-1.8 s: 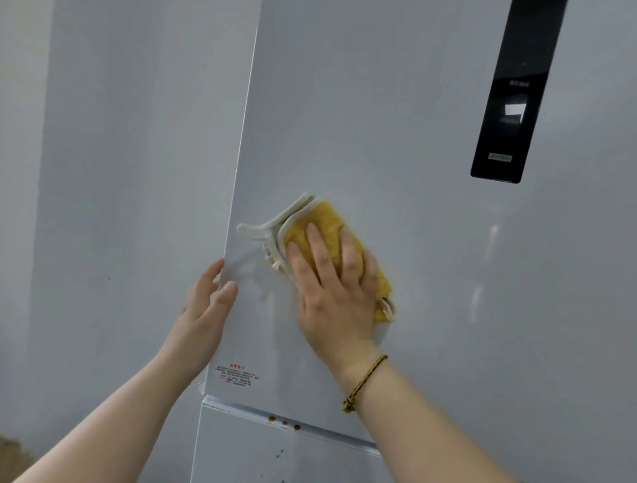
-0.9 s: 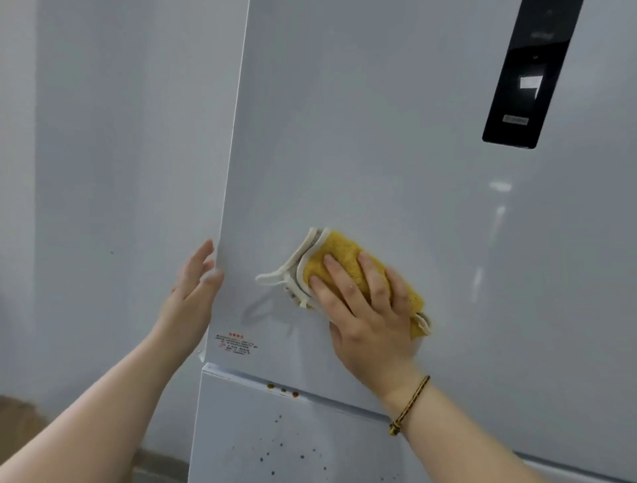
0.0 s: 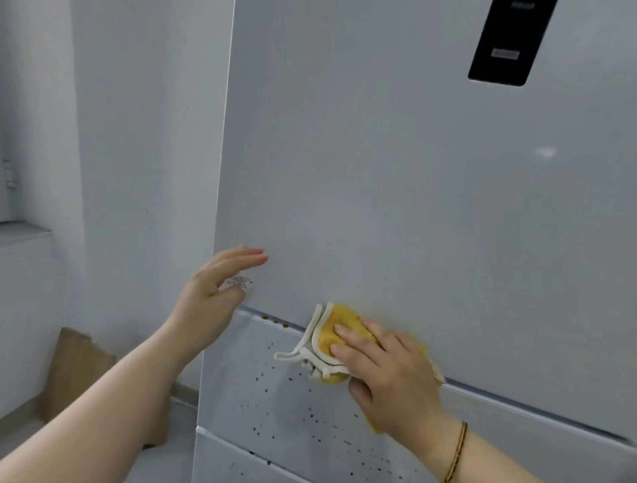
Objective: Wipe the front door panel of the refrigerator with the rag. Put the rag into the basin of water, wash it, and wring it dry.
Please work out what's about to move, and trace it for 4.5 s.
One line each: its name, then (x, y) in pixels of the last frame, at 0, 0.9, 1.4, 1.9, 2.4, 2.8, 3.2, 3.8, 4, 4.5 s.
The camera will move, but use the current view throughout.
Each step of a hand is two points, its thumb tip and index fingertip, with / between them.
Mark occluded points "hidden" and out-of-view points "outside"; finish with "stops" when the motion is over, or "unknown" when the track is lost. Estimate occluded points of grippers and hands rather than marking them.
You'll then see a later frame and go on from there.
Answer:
yellow rag with white trim: (353, 349) outside hidden hidden hidden hidden hidden hidden hidden hidden
left hand: (251, 283)/(282, 247) outside unknown
right hand: (348, 367)/(330, 344) outside unknown

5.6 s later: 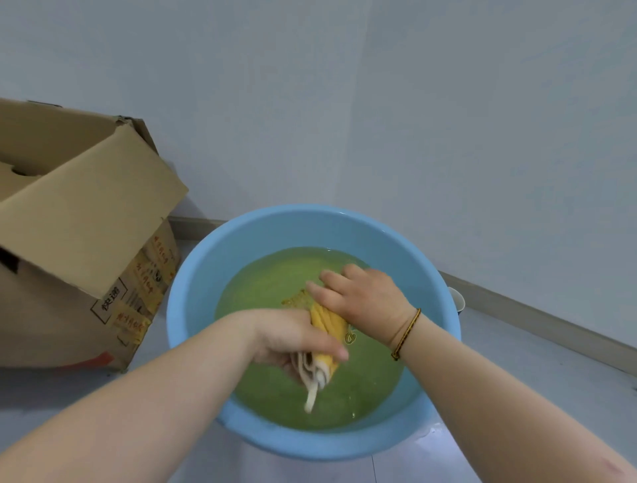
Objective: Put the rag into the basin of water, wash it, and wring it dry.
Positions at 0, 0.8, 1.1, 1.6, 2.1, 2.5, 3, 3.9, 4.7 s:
yellow rag with white trim: (324, 337) (320, 292) (310, 296) (309, 301) (308, 301) (332, 188) hidden hidden hidden
left hand: (359, 368)/(340, 360) (342, 296)/(294, 272) (307, 265)/(301, 267) (308, 228)/(307, 263) (320, 248)/(308, 271) (312, 130)/(317, 144) unknown
right hand: (340, 298)/(314, 280) (342, 298)/(340, 288) (323, 294)/(322, 275) (287, 328)/(304, 328) (286, 335)/(302, 334) (335, 231)/(385, 224) unknown

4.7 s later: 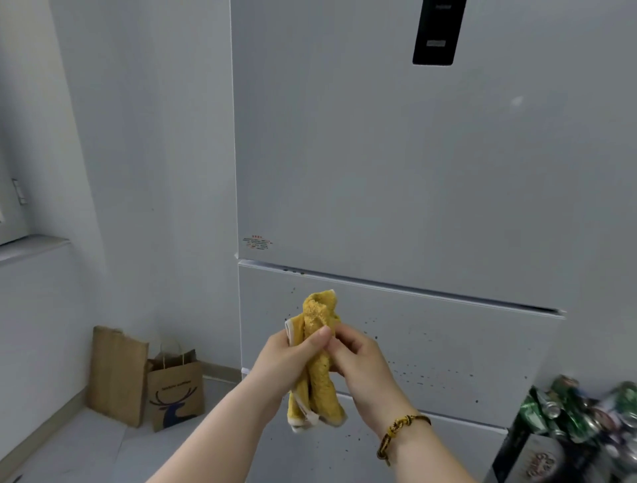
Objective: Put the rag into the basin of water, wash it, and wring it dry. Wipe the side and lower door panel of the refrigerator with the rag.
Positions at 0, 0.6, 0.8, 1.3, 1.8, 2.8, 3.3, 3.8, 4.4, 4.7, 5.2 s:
yellow rag with white trim: (315, 361) (332, 326) (335, 312) (529, 295) outside outside outside outside outside outside outside
left hand: (331, 325)/(334, 331) (313, 288)/(320, 297) (322, 273)/(344, 288) (487, 227)/(509, 237) (633, 159)/(636, 111) outside outside outside outside outside outside
right hand: (317, 328)/(301, 331) (366, 294)/(359, 292) (348, 290)/(343, 287) (529, 262)/(540, 260) outside outside outside outside outside outside outside

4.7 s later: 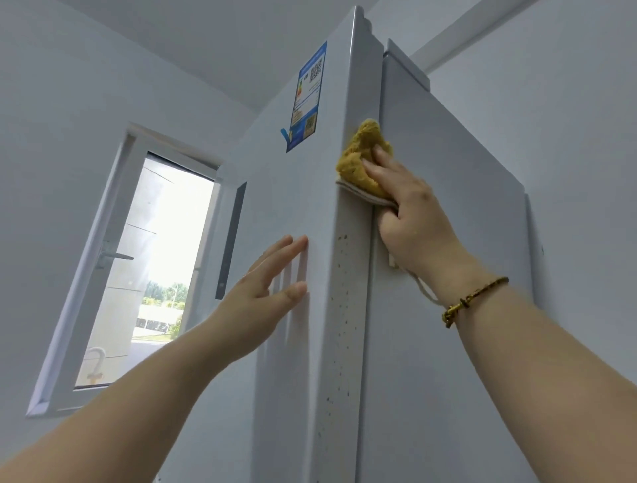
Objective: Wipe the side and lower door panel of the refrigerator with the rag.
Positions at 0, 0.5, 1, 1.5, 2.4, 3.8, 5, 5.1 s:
yellow rag with white trim: (365, 171) (366, 205) (355, 249) (344, 355) outside (307, 254) outside outside
left hand: (309, 273)/(310, 231) (306, 279)/(312, 230) (266, 440)/(273, 354) (281, 482)/(276, 372) outside/(272, 438) (232, 446)/(234, 396) outside outside
right hand: (383, 206)/(354, 153) (381, 250)/(352, 196) (376, 296)/(347, 238) (366, 403)/(337, 339) outside (280, 256)/(287, 245) outside outside

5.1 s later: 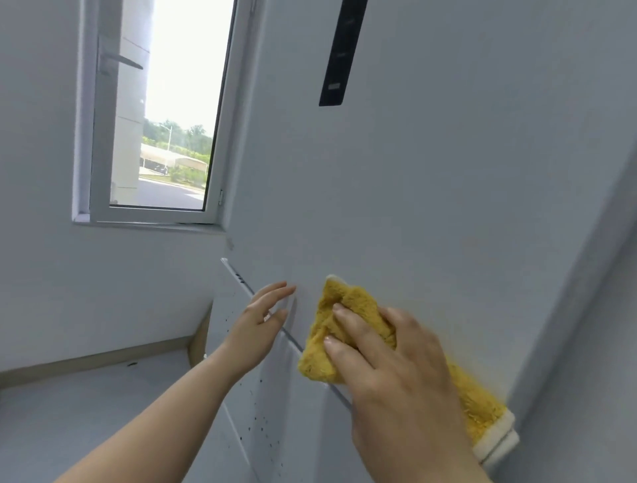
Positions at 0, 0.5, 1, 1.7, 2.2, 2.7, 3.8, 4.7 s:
yellow rag with white trim: (383, 349) (273, 312) (262, 296) (162, 268) (192, 284) (225, 308) (221, 284) (220, 334)
refrigerator middle door: (289, 413) (289, 413) (294, 417) (257, 415) (257, 416) (258, 401) (273, 396) (271, 385)
left hand: (285, 307)/(298, 285) (204, 292)/(209, 274) (221, 260)/(225, 267) (169, 267)/(174, 270) (165, 265)/(179, 266) (179, 264)/(192, 267) (218, 259)/(229, 261) (207, 257)/(223, 259)
right hand: (354, 362)/(327, 335) (268, 327)/(254, 293) (261, 315)/(262, 285) (153, 270)/(167, 259) (186, 280)/(203, 269) (213, 308)/(231, 303) (222, 289)/(227, 276) (207, 336)/(215, 319)

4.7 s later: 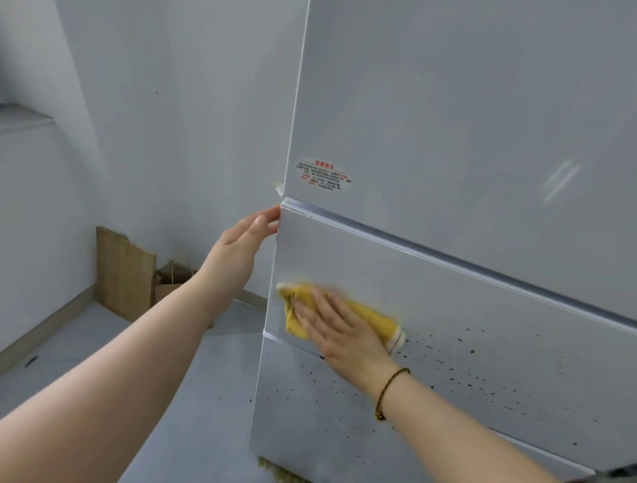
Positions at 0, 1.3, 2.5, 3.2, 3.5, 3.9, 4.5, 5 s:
yellow rag with white trim: (336, 314) (386, 321) (442, 358) (523, 342) (508, 389) outside outside outside
left hand: (264, 211)/(290, 202) (320, 300)/(297, 245) (367, 328)/(352, 269) (358, 354)/(371, 282) (416, 369)/(447, 316) (410, 383)/(465, 320) (429, 393)/(469, 331) (434, 389)/(465, 334)
right hand: (321, 328)/(298, 296) (380, 331)/(354, 294) (432, 368)/(401, 337) (529, 350)/(495, 317) (502, 394)/(473, 362) outside outside outside

